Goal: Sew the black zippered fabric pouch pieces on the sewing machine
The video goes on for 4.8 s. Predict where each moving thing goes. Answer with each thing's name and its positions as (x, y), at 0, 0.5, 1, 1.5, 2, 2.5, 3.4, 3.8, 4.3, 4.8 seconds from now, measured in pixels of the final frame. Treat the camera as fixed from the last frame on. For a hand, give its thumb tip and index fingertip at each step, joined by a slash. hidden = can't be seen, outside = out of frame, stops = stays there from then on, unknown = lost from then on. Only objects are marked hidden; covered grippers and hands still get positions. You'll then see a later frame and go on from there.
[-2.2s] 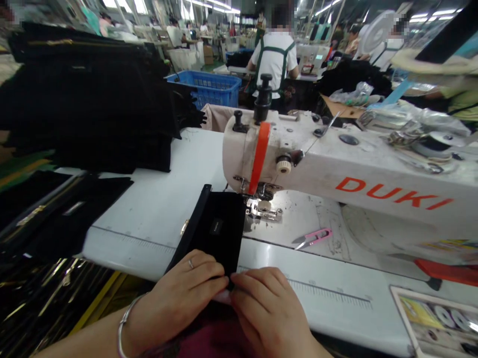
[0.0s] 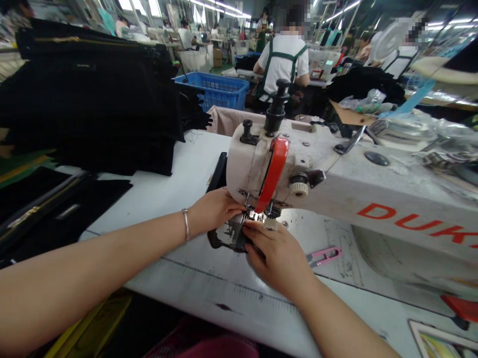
black zippered pouch piece: (226, 189) (205, 237) (208, 239) (209, 239) (205, 240) (203, 230) (212, 198) (210, 206) (209, 199) (210, 196)
left hand: (242, 210)/(247, 212) (230, 235)/(241, 229) (230, 234)/(246, 235) (235, 246)/(246, 242) (243, 285)/(250, 249) (238, 265)/(245, 246) (234, 228)/(239, 225) (241, 233)/(245, 234) (244, 222)/(245, 227) (244, 218)/(246, 221)
right hand: (251, 245)/(243, 233) (254, 248)/(241, 240) (255, 254)/(243, 246) (260, 258)/(246, 253) (260, 261)/(248, 257) (261, 254)/(244, 239) (265, 232)/(267, 238) (257, 241)/(251, 241) (258, 236)/(252, 235) (259, 234)/(251, 227)

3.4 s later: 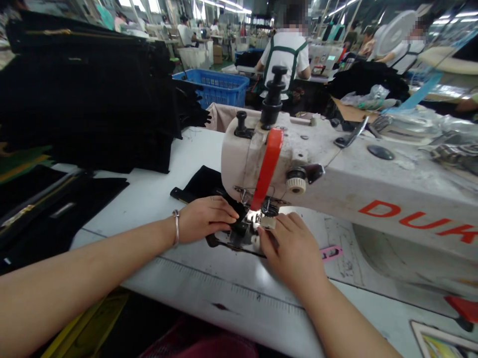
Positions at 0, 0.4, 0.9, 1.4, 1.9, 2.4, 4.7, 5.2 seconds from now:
black zippered pouch piece: (209, 196) (208, 205) (209, 199) (209, 195) (209, 195) (208, 194) (60, 217) (60, 217)
left hand: (232, 227)/(237, 223) (239, 231)/(243, 233) (242, 221)/(243, 225) (243, 216)/(244, 220) stops
right hand: (264, 230)/(266, 236) (255, 239)/(249, 239) (257, 234)/(250, 234) (258, 232)/(250, 226) (257, 232)/(249, 225) (257, 234)/(248, 230) (257, 255)/(241, 256) unknown

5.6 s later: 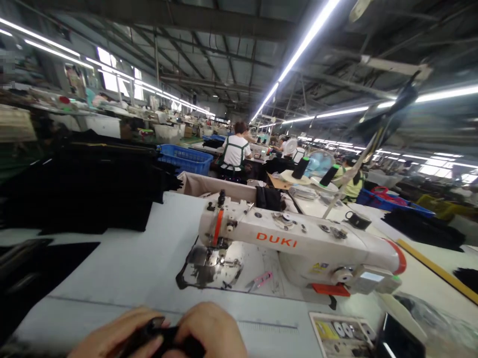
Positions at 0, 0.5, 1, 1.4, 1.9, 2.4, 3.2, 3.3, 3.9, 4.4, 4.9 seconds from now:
black zippered pouch piece: (161, 343) outside outside outside (177, 265) (176, 265) (177, 265) (176, 264) (177, 263) (178, 261) (181, 256)
right hand: outside/(177, 349) (189, 337)/(190, 344) (190, 332)/(194, 343) outside (207, 275)/(203, 277) (208, 281)/(201, 278) (208, 281)/(201, 278) (212, 283)/(203, 279) (212, 287)/(211, 282) (205, 299)/(201, 298) (214, 289)/(208, 290)

